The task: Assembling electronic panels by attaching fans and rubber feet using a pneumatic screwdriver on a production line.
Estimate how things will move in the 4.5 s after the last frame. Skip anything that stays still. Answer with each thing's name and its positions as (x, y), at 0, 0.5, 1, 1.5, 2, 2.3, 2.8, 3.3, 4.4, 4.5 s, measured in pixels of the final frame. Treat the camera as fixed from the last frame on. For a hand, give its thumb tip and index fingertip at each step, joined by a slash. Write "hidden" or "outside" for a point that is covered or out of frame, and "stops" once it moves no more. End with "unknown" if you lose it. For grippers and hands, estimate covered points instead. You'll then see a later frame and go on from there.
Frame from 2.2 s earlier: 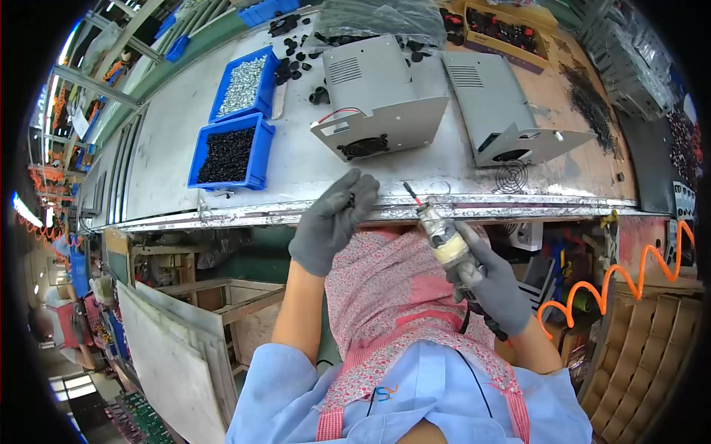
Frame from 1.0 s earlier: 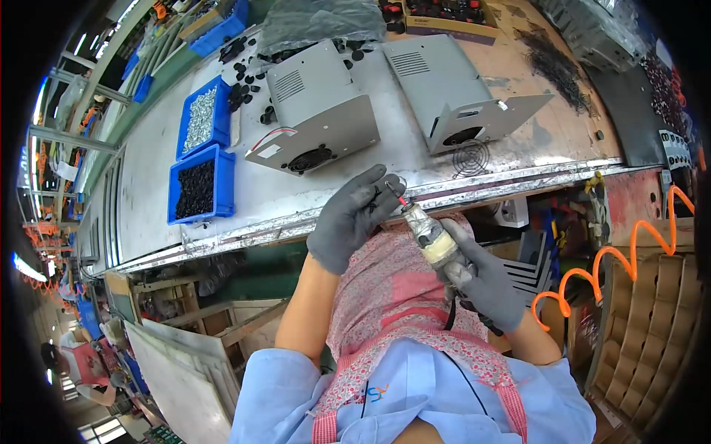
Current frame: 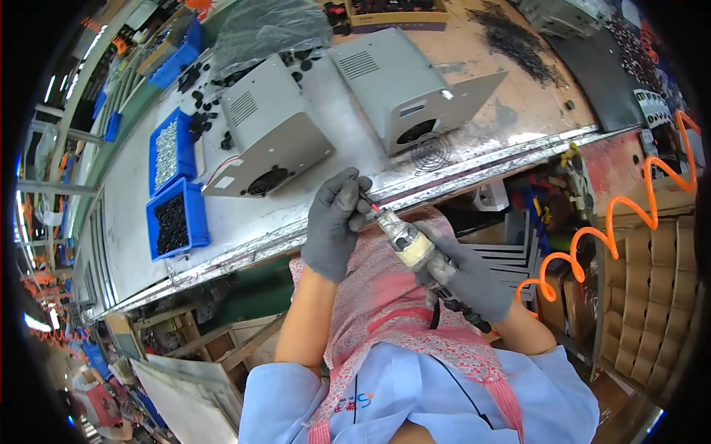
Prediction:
pneumatic screwdriver: (419, 254) (487, 223) (485, 220) (486, 206) (494, 198) (502, 203) (504, 203) (496, 202) stops
grey bent metal panel with fan: (398, 89) (398, 89) (398, 89) (398, 89) (402, 87) (402, 87) (399, 88) (401, 81) (415, 86) (414, 86)
round black wire fan grille: (430, 152) (436, 151) (427, 149) (425, 137) hidden hidden hidden hidden hidden hidden
left hand: (346, 186)/(355, 172) (427, 160)/(408, 156) (410, 164)/(400, 158) (379, 138)/(377, 131) (431, 122)/(436, 118) (435, 118)/(438, 122) (440, 121)/(442, 123) (429, 113)/(435, 117) (425, 110)/(432, 114) (423, 108)/(431, 113)
right hand: (431, 269)/(419, 225) (494, 229)/(491, 196) (491, 229)/(487, 193) (490, 217)/(491, 179) (498, 212)/(500, 173) (504, 218)/(508, 183) (502, 222)/(513, 182) (505, 215)/(503, 179) (512, 206)/(493, 182) (512, 205)/(493, 180)

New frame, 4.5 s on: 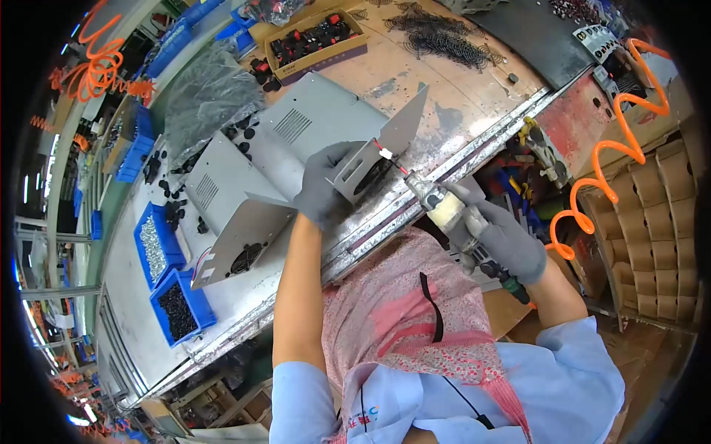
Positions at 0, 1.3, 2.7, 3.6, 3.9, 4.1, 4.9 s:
pneumatic screwdriver: (451, 216) (410, 276) (428, 253) (427, 262) (413, 270) (417, 271) (410, 279)
left hand: (360, 150)/(371, 149) (327, 218)/(343, 208) (374, 200)/(358, 178) (300, 214)/(318, 202) (319, 238)/(330, 210) (329, 234)/(337, 210) (322, 226)/(338, 226)
right hand: (471, 217)/(449, 194) (421, 286)/(402, 248) (438, 265)/(424, 223) (437, 270)/(421, 234) (429, 285)/(409, 244) (429, 284)/(411, 242) (420, 292)/(404, 248)

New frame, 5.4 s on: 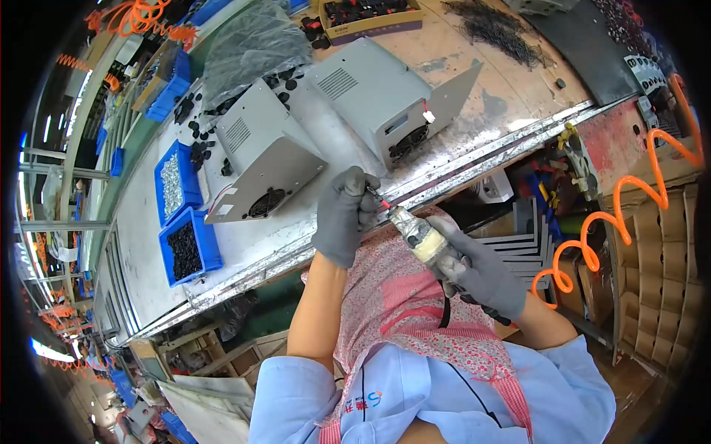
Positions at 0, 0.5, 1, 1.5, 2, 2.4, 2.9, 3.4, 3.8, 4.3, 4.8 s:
pneumatic screwdriver: (432, 249) (453, 235) (445, 229) (443, 240) (425, 247) (428, 248) (442, 243) (470, 210) (473, 205) (480, 213) (482, 202)
left hand: (356, 171)/(373, 187) (359, 165)/(370, 170) (371, 146)/(384, 162) (341, 167)/(364, 155) (350, 174)/(370, 158) (354, 177)/(373, 159) (371, 172)/(381, 165) (413, 154)/(385, 127) (416, 152)/(399, 131) stops
right hand: (442, 264)/(432, 219) (458, 249)/(451, 208) (448, 234)/(442, 201) (448, 250)/(440, 213) (431, 259)/(423, 217) (440, 259)/(425, 220) (449, 253)/(439, 214) (475, 212)/(469, 185) (478, 208)/(471, 179) (486, 222)/(484, 187) (489, 212)/(485, 172)

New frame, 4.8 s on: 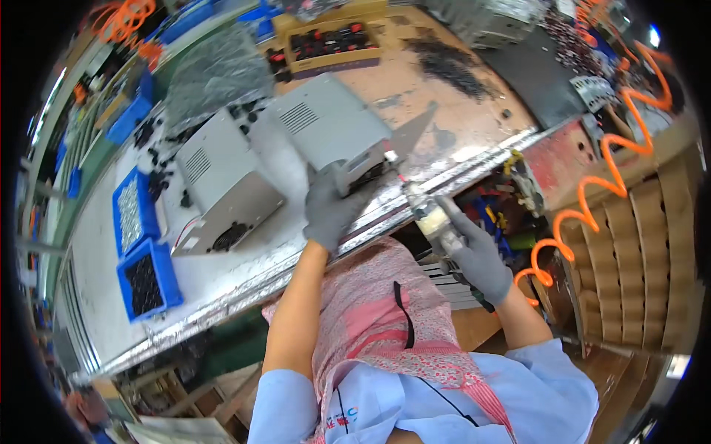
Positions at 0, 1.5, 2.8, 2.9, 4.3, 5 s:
pneumatic screwdriver: (438, 228) (522, 140) stops
grey bent metal panel with fan: (344, 133) (315, 148) (318, 150) (313, 150) (306, 144) (311, 139)
red and black rocker switch: hidden hidden (388, 52) (414, 72) (332, 186) (323, 171)
red and black rocker switch: hidden hidden (396, 61) (425, 78) (377, 173) (369, 159)
left hand: (375, 186)/(354, 170) (347, 225)/(330, 196) (342, 216)/(326, 191) (341, 214)/(324, 189) (349, 197)/(318, 171) (333, 182)/(297, 148)
right hand: (444, 236)/(437, 200) (351, 40)/(352, 23) (390, 40)/(378, 40) (417, 52)/(401, 50) (358, 192)/(347, 152) (345, 177)/(349, 150)

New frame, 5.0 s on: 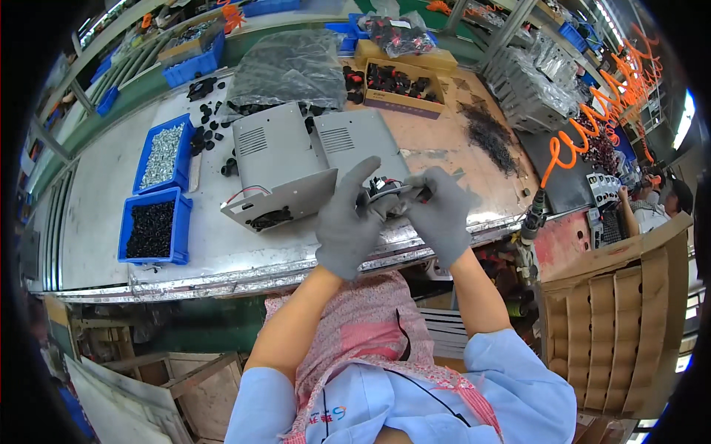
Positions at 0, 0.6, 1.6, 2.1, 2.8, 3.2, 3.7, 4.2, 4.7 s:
grey bent metal panel with fan: (372, 161) (370, 164) (370, 164) (370, 164) (370, 172) (370, 180) (250, 199) (91, 136) hidden
grey bent metal panel with fan: (278, 166) (278, 166) (267, 174) (271, 166) (272, 170) (163, 170) (82, 244) hidden hidden
red and black rocker switch: (422, 195) (344, 237) (241, 213) hidden hidden hidden (58, 285) (39, 279) (39, 279)
left hand: (390, 204)/(368, 164) (340, 246)/(343, 219) (259, 219)/(247, 187) (255, 209)/(244, 182) (267, 208)/(271, 200) (100, 232)/(86, 225) (77, 205)/(71, 196) (119, 236)/(116, 214) (116, 243)/(104, 236)
right hand: (397, 204)/(409, 183) (330, 256)/(341, 201) (262, 226)/(253, 195) (264, 212)/(265, 194) (439, 224)/(445, 214) (450, 216)/(455, 210) (423, 218)/(417, 220) (200, 217)/(184, 211) (297, 251)/(293, 240)

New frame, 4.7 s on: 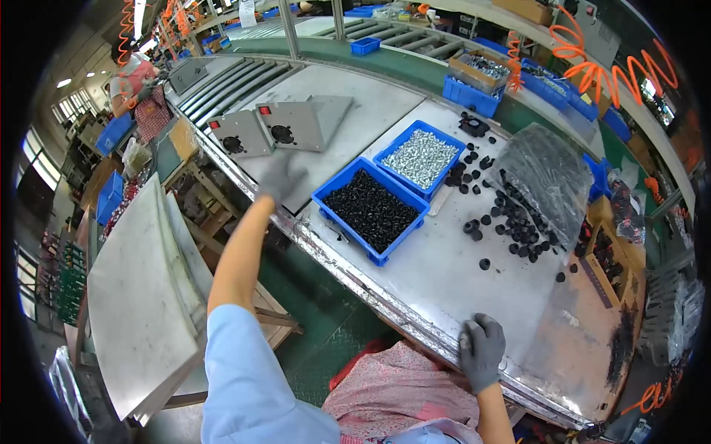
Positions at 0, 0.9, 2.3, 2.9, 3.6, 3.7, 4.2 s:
white square board: (322, 131) (269, 112) (214, 83) stops
white square board: (139, 300) (139, 300) (131, 313) (171, 341) (233, 324) (226, 305) (265, 155)
left hand: (303, 170)/(294, 152) (252, 173)/(246, 169) (180, 340)/(203, 331) (314, 380)/(338, 382) (221, 302)/(242, 282) (224, 272)/(247, 255) (200, 205)/(222, 187)
right hand: (465, 335)/(470, 325) (472, 337)/(475, 328) (471, 330)/(473, 322) (366, 347)/(360, 331) (404, 366)/(393, 345) (399, 354)/(386, 336) (325, 384)/(315, 373)

